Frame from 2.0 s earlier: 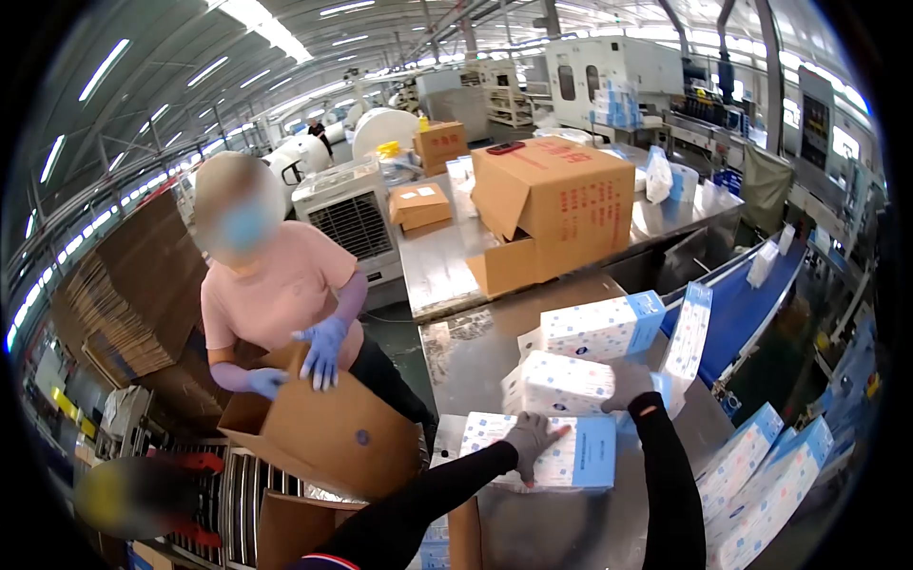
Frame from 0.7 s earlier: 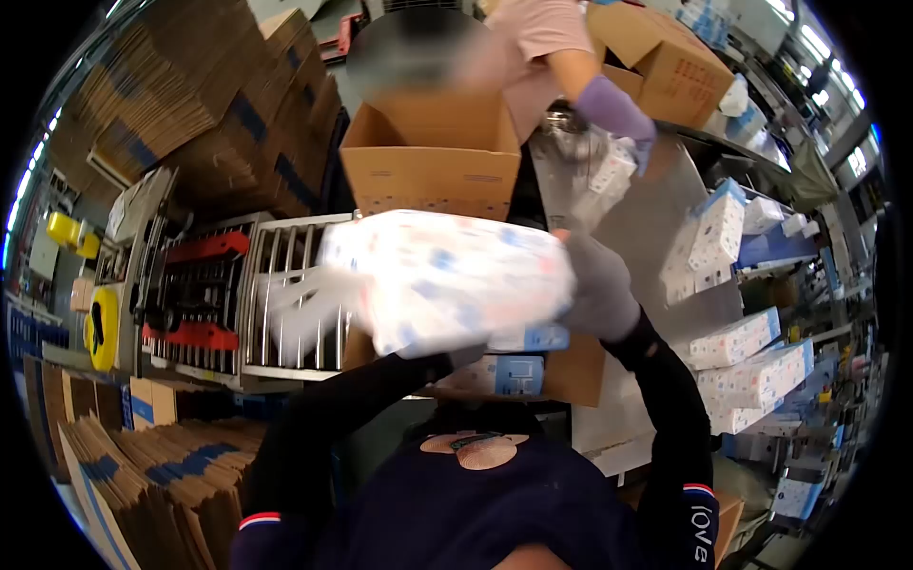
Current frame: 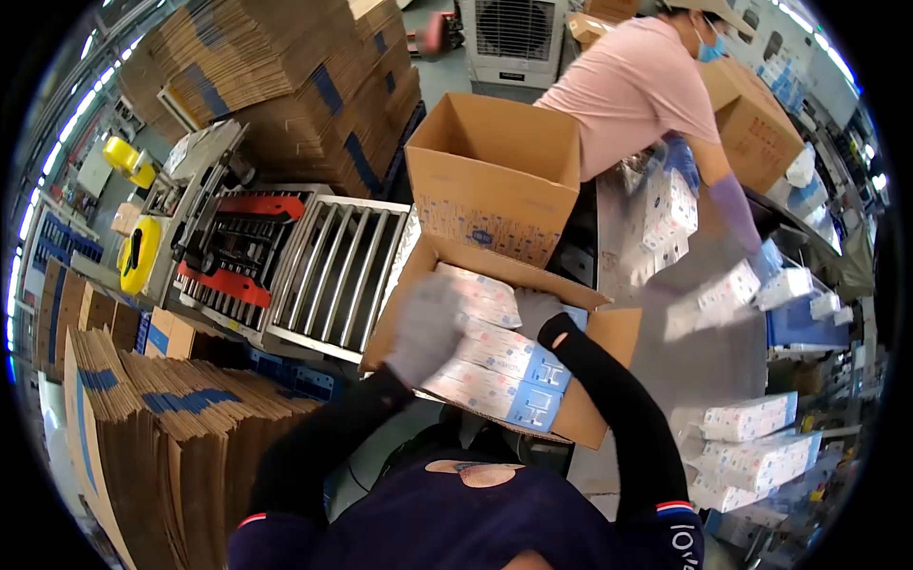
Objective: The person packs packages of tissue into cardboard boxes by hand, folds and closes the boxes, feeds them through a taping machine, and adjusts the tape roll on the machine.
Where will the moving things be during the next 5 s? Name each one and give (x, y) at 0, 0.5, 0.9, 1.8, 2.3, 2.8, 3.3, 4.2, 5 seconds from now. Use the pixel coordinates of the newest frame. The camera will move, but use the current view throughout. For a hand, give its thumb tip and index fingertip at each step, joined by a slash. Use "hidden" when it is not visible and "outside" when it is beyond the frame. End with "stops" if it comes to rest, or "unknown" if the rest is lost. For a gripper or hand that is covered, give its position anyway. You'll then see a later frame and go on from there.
white and blue tissue pack: (496, 302) (446, 281) (446, 281) hidden hidden hidden hidden hidden hidden
cardboard box with blue print: (492, 342) (380, 307) (302, 272) (286, 259) (210, 224) (175, 217) (152, 286) (152, 286) hidden
cardboard box with blue print: hidden hidden hidden hidden (96, 451) (96, 451) (96, 451) (97, 432) (377, 384)
left hand: (459, 328)/(452, 302) (314, 275)/(311, 274) (317, 270)/(316, 273) (309, 263)/(298, 251) (265, 208)/(250, 199) (259, 204)/(254, 194) (154, 380)/(128, 367) (102, 464)/(103, 470) (301, 392)/(286, 387)
right hand: (517, 326)/(523, 298) (483, 321)/(509, 299) (392, 284)/(417, 253) (427, 282)/(436, 270) (339, 247)/(359, 239) (278, 206)/(293, 199) (422, 406)/(419, 396) (400, 417)/(384, 386) (510, 363)/(545, 354)

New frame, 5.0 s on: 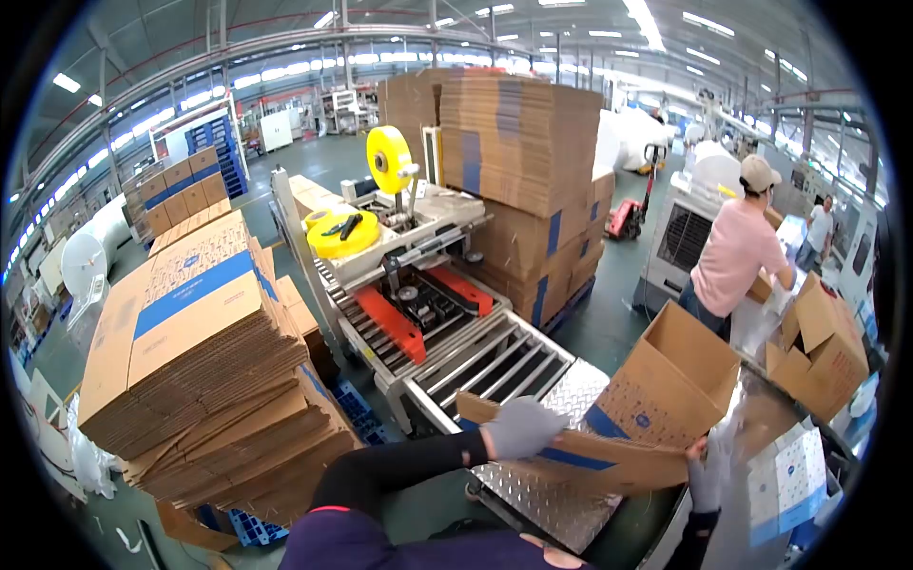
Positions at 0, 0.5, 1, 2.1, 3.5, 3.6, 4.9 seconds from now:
cardboard box with blue print: (578, 456) (600, 436) hidden (537, 434) (609, 480) stops
white and blue tissue pack: hidden hidden hidden hidden (793, 478) (793, 478) (770, 468)
white and blue tissue pack: hidden hidden hidden hidden (812, 466) (812, 466) (792, 475)
left hand: (558, 429)/(542, 422) (581, 375)/(570, 374) unknown
right hand: (694, 451)/(712, 448) (663, 499)/(698, 470) unknown

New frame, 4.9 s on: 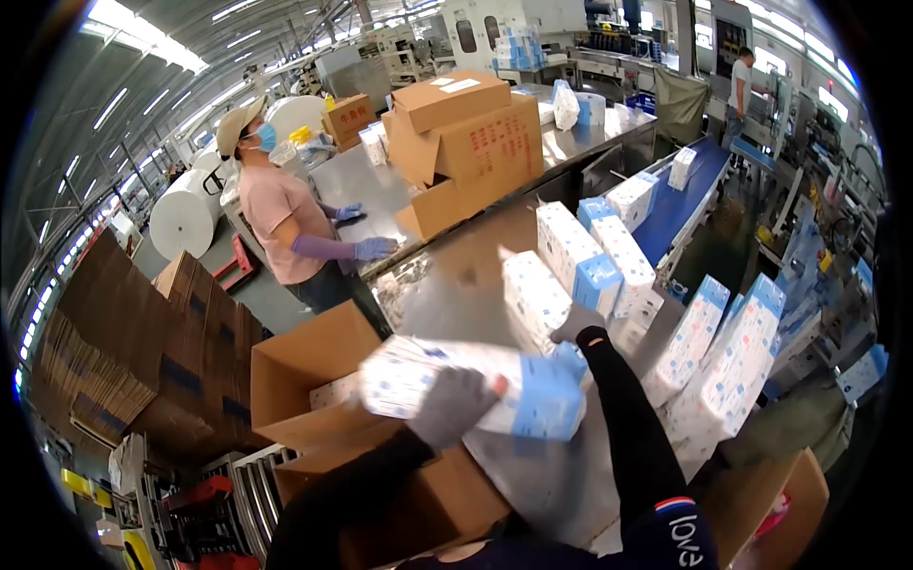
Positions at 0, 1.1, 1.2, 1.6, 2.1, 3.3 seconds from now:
white and blue tissue pack: (474, 388) (413, 507) (434, 484) (454, 462) hidden hidden
white and blue tissue pack: (576, 256) (576, 256) (565, 257) (529, 305) (488, 368) (375, 521)
white and blue tissue pack: (619, 249) (619, 249) (619, 249) (619, 249) (619, 249) (473, 364)
white and blue tissue pack: (632, 198) (632, 198) (632, 198) (632, 198) (619, 239) (512, 268)
left hand: (477, 404)/(493, 382) (390, 529)/(391, 509) (413, 496)/(413, 474) (490, 405)/(489, 359) (495, 390)/(484, 348) (379, 537)/(369, 508)
right hand: (557, 339)/(575, 313) (484, 314)/(491, 302) (562, 268)/(578, 243) (553, 327)/(553, 300) (618, 258)/(637, 254) (496, 361)/(516, 332)

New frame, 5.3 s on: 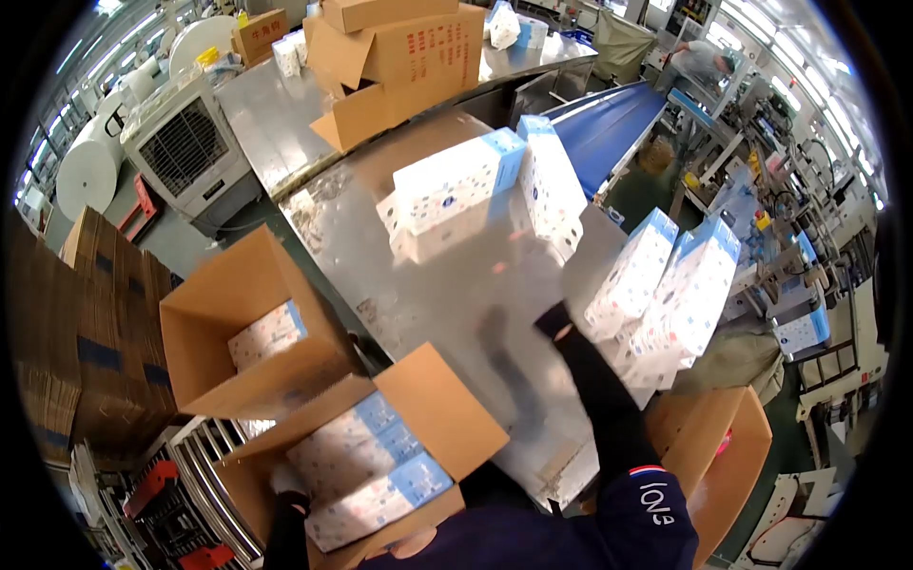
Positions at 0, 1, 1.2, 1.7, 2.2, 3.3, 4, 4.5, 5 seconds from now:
cardboard box with blue print: (364, 463) (364, 463) (364, 463) (364, 463) (364, 463) (213, 546) (215, 526) (158, 521) (131, 539)
white and blue tissue pack: (456, 178) (460, 190) (465, 205) (508, 249) (319, 438) hidden hidden hidden hidden
white and blue tissue pack: (551, 174) (465, 270) (457, 297) (369, 428) (368, 506) hidden hidden hidden hidden
left hand: (299, 469)/(286, 464) (468, 286)/(463, 246) (458, 301)/(463, 265) (327, 478)/(282, 441) (315, 520)/(290, 509) (181, 519)/(171, 510) (170, 506)/(169, 510) (145, 513)/(132, 507) unknown
right hand: (501, 270)/(516, 242) (416, 196)/(423, 157) (453, 208)/(457, 180) (557, 233)/(532, 224) (307, 460)/(289, 437) (260, 547)/(238, 515) (257, 520)/(266, 500) (176, 501)/(175, 482) (152, 509)/(153, 491)

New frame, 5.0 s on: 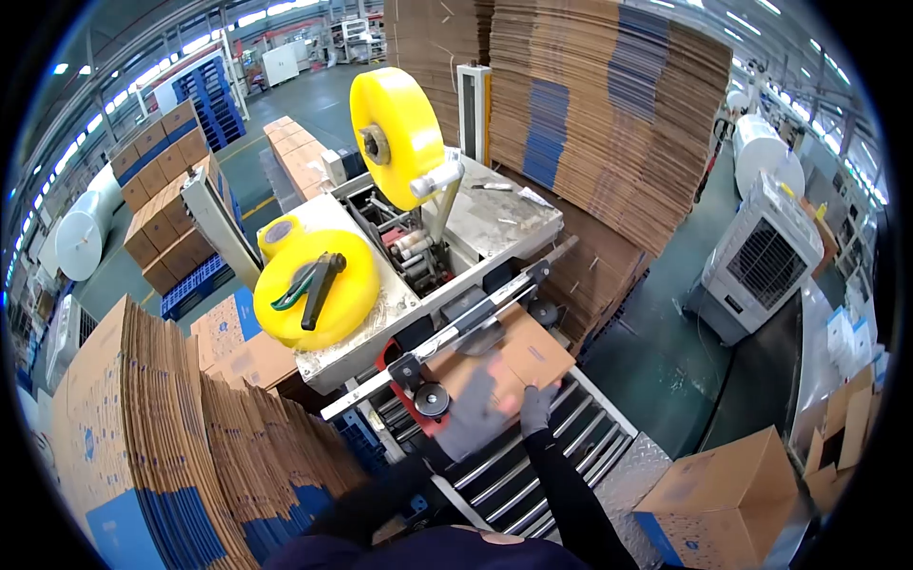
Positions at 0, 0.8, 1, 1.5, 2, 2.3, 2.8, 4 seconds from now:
left hand: (510, 398)/(496, 357) (379, 223)/(385, 216) (375, 222)/(382, 215) (387, 231)/(390, 229) (400, 225)/(376, 197) (364, 168)/(325, 125) (366, 138)/(365, 137) (388, 163)/(390, 153)
right hand: (534, 386)/(552, 382) (535, 471)/(539, 463) (532, 465)/(536, 457) (531, 461)/(535, 452) (528, 461)/(533, 450) (531, 462)/(536, 451) (547, 493)/(550, 487) (540, 539)/(539, 541)

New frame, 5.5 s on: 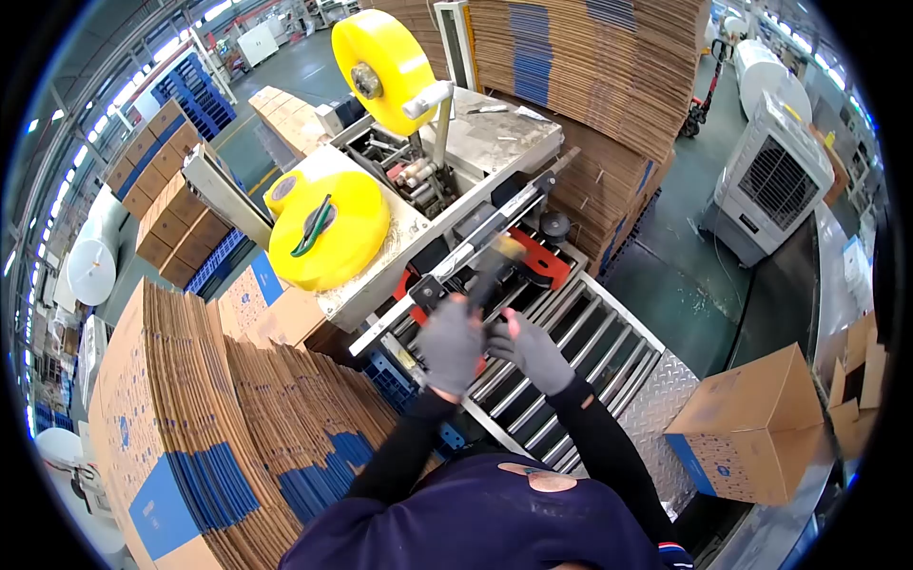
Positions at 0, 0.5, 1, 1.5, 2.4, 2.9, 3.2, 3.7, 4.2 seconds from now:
black-handled mallet: (489, 278) (563, 228) (450, 290) (582, 218) (569, 172) (649, 147) (559, 180) (565, 191) (560, 182)
left hand: (472, 311)/(462, 303) (333, 274)/(328, 267) (390, 182)/(386, 175) (418, 190)/(411, 188) (410, 192)/(405, 190) stops
right hand: (511, 327)/(498, 328) (535, 246)/(541, 247) (473, 285)/(481, 281) (563, 227)/(573, 225) (599, 163)/(604, 154) (604, 162)/(609, 159) (563, 185)/(570, 179) (566, 190)/(572, 189) (600, 166)/(605, 166)

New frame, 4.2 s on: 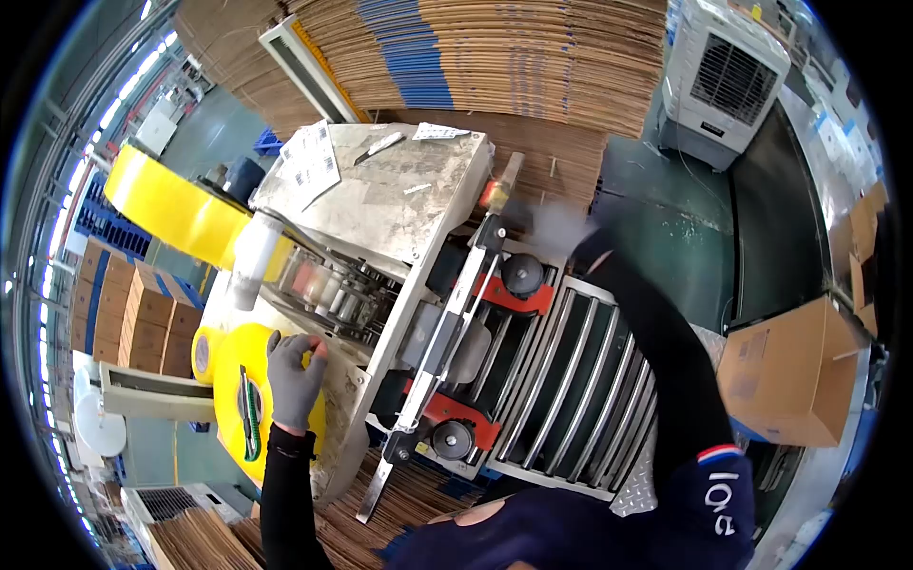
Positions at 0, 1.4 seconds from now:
black-handled mallet: (509, 208) (449, 401)
right hand: (558, 174)/(564, 168) (460, 423)/(469, 396)

